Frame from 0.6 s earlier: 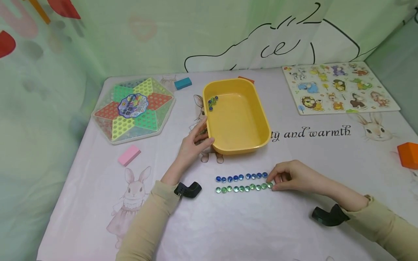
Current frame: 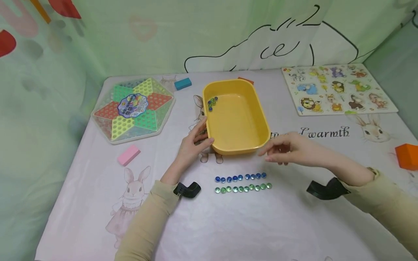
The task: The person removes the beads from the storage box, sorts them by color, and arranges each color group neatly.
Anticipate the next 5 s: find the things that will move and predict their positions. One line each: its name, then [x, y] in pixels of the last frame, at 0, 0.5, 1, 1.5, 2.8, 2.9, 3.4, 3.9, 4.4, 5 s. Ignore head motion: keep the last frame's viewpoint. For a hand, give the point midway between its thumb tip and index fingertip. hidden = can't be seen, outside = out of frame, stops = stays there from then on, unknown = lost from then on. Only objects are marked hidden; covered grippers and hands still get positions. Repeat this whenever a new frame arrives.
blue glass bead: [210, 109] [210, 109] [210, 109] [210, 109] [215, 114] [219, 116] [253, 136] [272, 169] [270, 175] [270, 175]
right hand: [271, 158] [230, 102] [221, 109] [220, 110] [227, 116] [231, 117] [263, 138] [282, 170] [280, 176] [279, 174]

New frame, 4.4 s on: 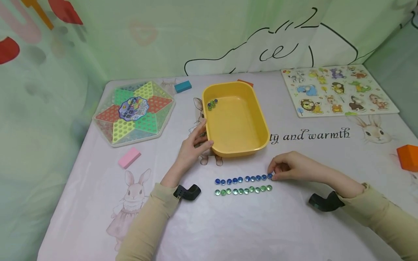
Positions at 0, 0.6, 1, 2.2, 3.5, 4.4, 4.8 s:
green glass bead: hidden hidden hidden hidden [224, 104] [273, 161] [279, 185]
right hand: [280, 177] [279, 176] [266, 149] [223, 106] [236, 107] [283, 162] [289, 186]

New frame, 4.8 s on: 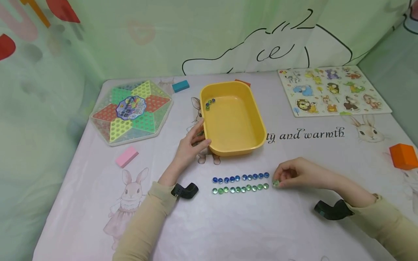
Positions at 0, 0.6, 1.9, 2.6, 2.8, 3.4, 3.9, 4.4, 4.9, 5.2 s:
green glass bead: [208, 108] [208, 108] [208, 108] [208, 108] [208, 108] [207, 111] [211, 107] [226, 102] [257, 122] [272, 145]
right hand: [286, 184] [282, 186] [231, 100] [219, 109] [217, 109] [217, 111] [222, 106] [238, 104] [268, 124] [282, 147]

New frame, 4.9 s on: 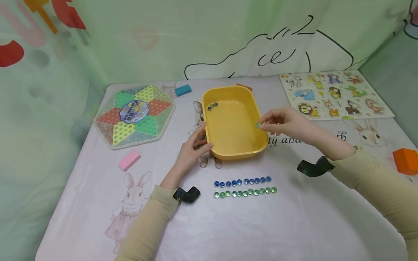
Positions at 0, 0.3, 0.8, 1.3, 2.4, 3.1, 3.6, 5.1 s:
green glass bead: [259, 125] [273, 148] [283, 182] [280, 188] stops
right hand: [269, 127] [283, 150] [293, 183] [290, 189] [270, 150] [224, 108] [221, 108] [222, 112]

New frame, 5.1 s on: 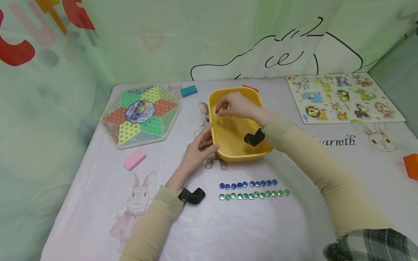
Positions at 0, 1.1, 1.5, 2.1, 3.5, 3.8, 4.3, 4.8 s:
blue glass bead: [217, 112] [273, 154] [286, 175] [280, 180] stops
right hand: [228, 114] [282, 158] [294, 178] [290, 183] [238, 103] [230, 103] [227, 106] [228, 109]

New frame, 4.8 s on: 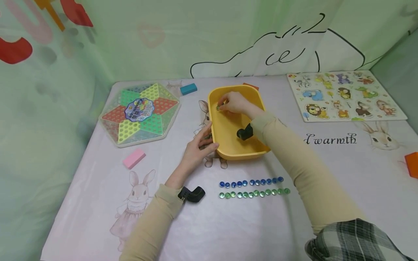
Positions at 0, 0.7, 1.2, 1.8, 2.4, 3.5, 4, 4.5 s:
green glass bead: [219, 108] [216, 116] [224, 110] [257, 132] [281, 168] [294, 188] stops
right hand: [228, 108] [225, 115] [236, 111] [267, 133] [291, 168] [304, 189] [305, 191] [292, 156]

